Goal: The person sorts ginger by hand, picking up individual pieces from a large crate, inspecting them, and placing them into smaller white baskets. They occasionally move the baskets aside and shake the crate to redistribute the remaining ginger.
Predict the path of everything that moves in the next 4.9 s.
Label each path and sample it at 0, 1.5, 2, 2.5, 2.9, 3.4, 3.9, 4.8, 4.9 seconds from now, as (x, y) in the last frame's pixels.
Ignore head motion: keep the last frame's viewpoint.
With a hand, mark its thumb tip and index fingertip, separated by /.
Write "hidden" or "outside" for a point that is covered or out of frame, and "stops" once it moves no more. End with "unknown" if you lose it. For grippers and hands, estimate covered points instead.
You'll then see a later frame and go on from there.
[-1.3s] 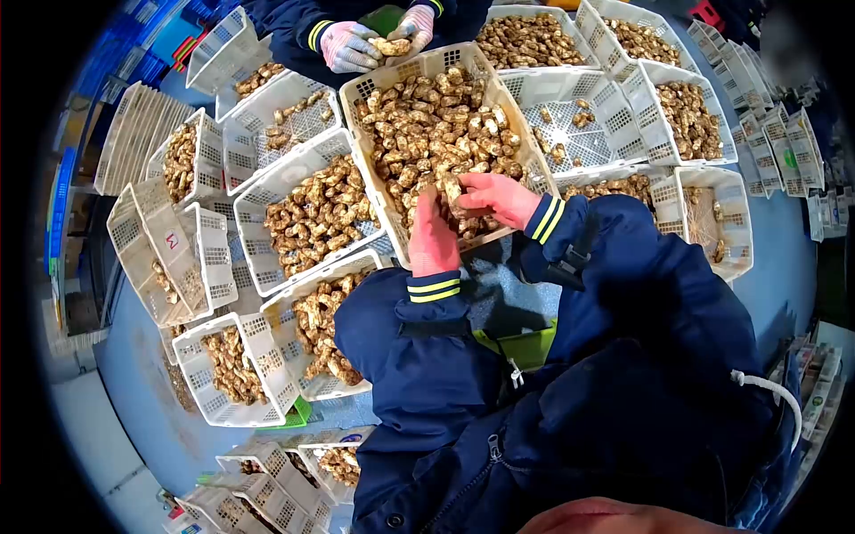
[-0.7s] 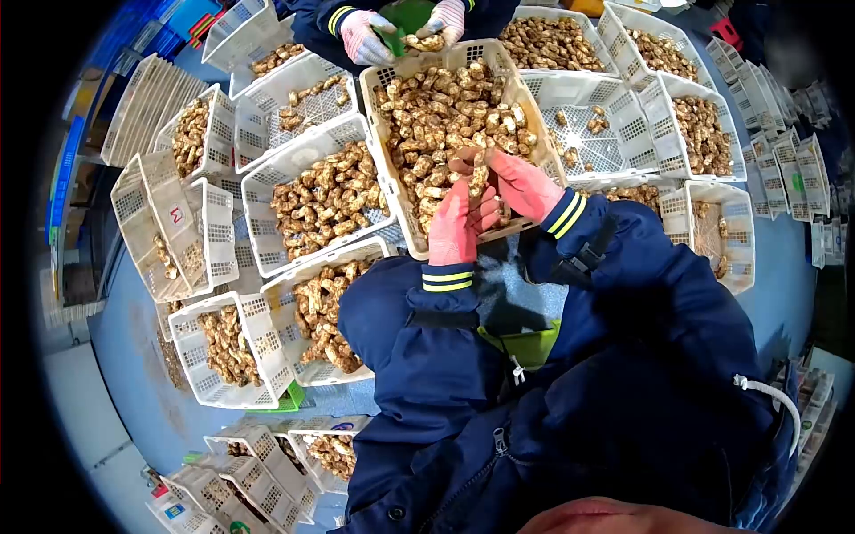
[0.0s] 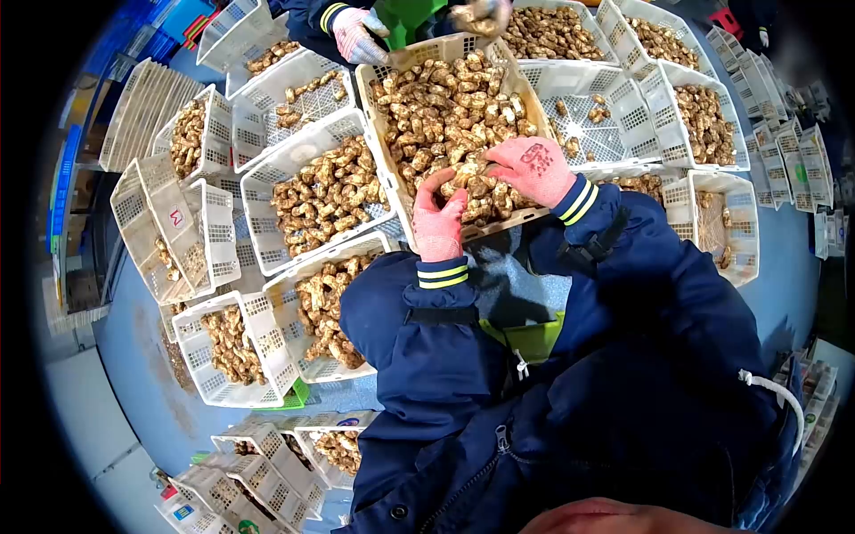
knobby tan ginger piece: (468, 175) (453, 199) (476, 173) hidden hidden hidden hidden hidden hidden
brown ginger piece: hidden hidden hidden hidden hidden (472, 145) (485, 145) (469, 172) (460, 173)
left hand: (464, 192)/(446, 167) (442, 176)/(455, 176) (426, 175)/(444, 173) (421, 177)/(435, 171) (408, 179)/(419, 169) (414, 180)/(427, 171) (409, 181)/(421, 171) (454, 176)/(477, 177) (444, 178)/(460, 172)
right hand: (491, 171)/(494, 154) (495, 169)/(470, 140) (488, 180)/(480, 189) (554, 50)/(547, 47) (464, 151)/(452, 143) (485, 136)/(462, 123) (491, 138)/(470, 129) (480, 151)/(458, 153) (482, 155)/(459, 148)

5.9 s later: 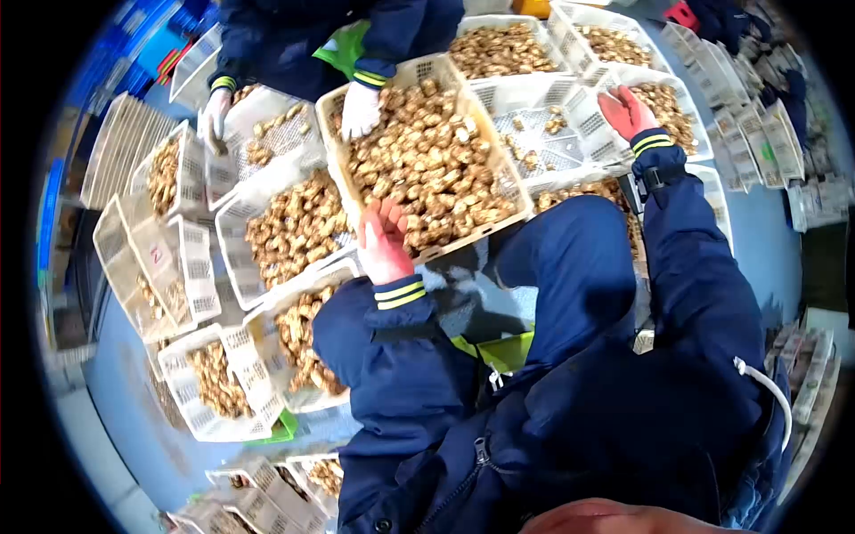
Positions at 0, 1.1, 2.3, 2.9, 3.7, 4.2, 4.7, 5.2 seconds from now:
stubby pale ginger piece: hidden (403, 215) (306, 175) (308, 174) hidden hidden hidden hidden
thick pale ginger piece: hidden hidden hidden hidden (381, 186) (362, 194) (359, 215) (281, 129)
left hand: (372, 206)/(380, 195) (382, 205)/(387, 196) (310, 243)/(317, 224) (309, 244)/(317, 221) (304, 250)/(309, 228) (346, 212)/(359, 193) (353, 213)/(358, 203) (310, 243)/(311, 231)
right hand: (608, 84)/(598, 82) (443, 175)/(431, 160) (299, 161)/(296, 171) (293, 161)/(298, 167) (395, 189)/(380, 180) (377, 187)/(360, 174) (390, 197)/(375, 181) (316, 140)/(317, 135)

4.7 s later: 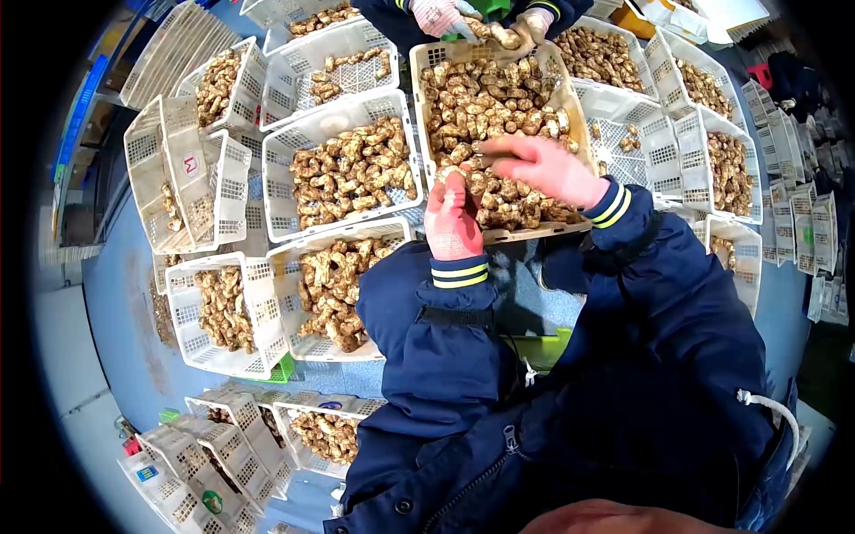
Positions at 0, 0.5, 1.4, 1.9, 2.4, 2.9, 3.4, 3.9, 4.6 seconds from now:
thick pale ginger piece: (453, 178) (381, 63) hidden hidden hidden hidden hidden hidden hidden
round-headed ginger piece: hidden hidden (479, 162) (465, 188) hidden hidden hidden hidden hidden
left hand: (449, 175)/(454, 165) (395, 192)/(393, 179) (407, 185)/(409, 172) (418, 183)/(421, 169) (400, 192)/(401, 174) (418, 179)/(423, 164) (418, 179)/(423, 161) stops
right hand: (501, 171)/(484, 148) (419, 86)/(417, 81) (482, 152)/(464, 140) (470, 170)/(464, 168) (519, 149)/(521, 137) (494, 167)/(497, 158) (506, 181)/(507, 172) (509, 172)/(500, 164) (523, 176)/(501, 152)

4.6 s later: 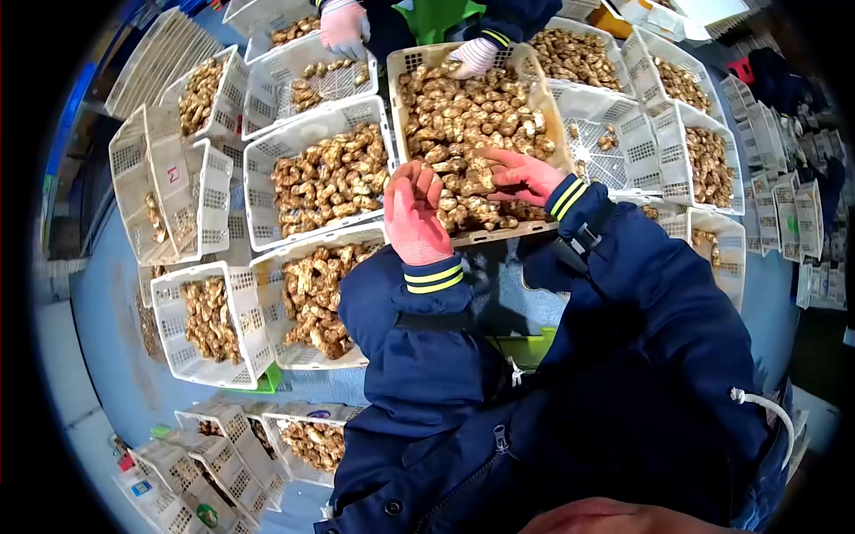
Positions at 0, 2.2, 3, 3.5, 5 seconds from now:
brown ginger piece: hidden hidden hidden (489, 163) (525, 145)
right hand: (498, 175)/(476, 153) (571, 87)/(566, 87) (504, 172)/(500, 159) (496, 170)/(494, 162) (536, 123)/(522, 122)

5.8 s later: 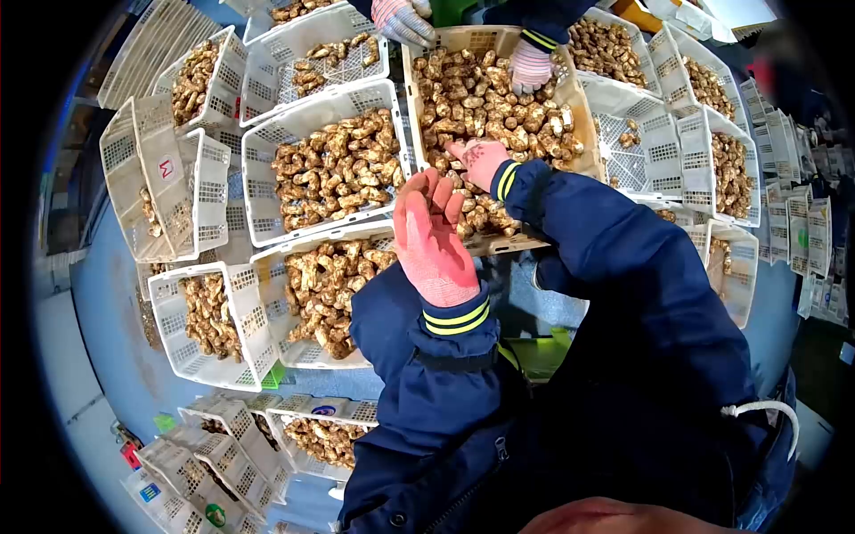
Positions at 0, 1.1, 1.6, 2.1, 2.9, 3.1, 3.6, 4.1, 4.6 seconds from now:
small pale ginger piece: hidden hidden hidden hidden (495, 186) (415, 115) hidden hidden hidden
left hand: (410, 196)/(417, 174) (417, 194)/(425, 171) (421, 190)/(429, 169) (428, 188)/(436, 171) (441, 188)/(442, 170) (435, 187)/(441, 169) (438, 187)/(450, 169) (343, 218)/(372, 182) (331, 163)/(315, 154)
right hand: (466, 162)/(451, 143) (584, 113)/(571, 115) (489, 133)/(491, 116) (534, 155)/(506, 125) (496, 188)/(487, 177) (436, 98)/(428, 100) (509, 114)/(504, 110) (529, 172)/(521, 156) (529, 165)/(515, 165)

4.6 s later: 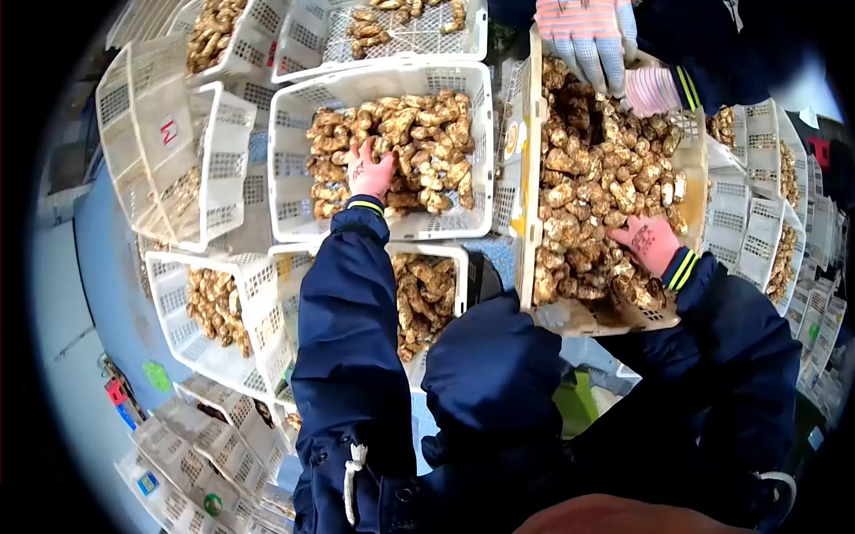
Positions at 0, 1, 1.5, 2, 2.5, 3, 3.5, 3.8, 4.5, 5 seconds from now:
short brown ginger piece: (378, 147) (404, 61) hidden hidden hidden hidden hidden hidden hidden hidden
long pale ginger piece: (616, 224) (642, 225) (667, 241) (732, 370) (717, 358) (694, 338) (681, 330) (674, 327) (663, 348) (662, 345)
left hand: (389, 153)/(369, 135) (385, 79)/(395, 63) (365, 126)/(393, 118) (671, 526)/(711, 454) (692, 370)/(693, 347) (668, 345)/(661, 308) (658, 343)/(655, 305) (655, 341)/(652, 309) (630, 338)/(642, 327) (643, 336)/(656, 312)
right hand: (634, 236)/(617, 228) (656, 227)/(654, 229) (692, 237)/(667, 222) (741, 394)/(750, 314) (725, 397)/(742, 326) (726, 384)/(730, 307) (715, 357)/(717, 302) (702, 347)/(707, 298) (699, 383)/(686, 317) (690, 361)/(702, 314)

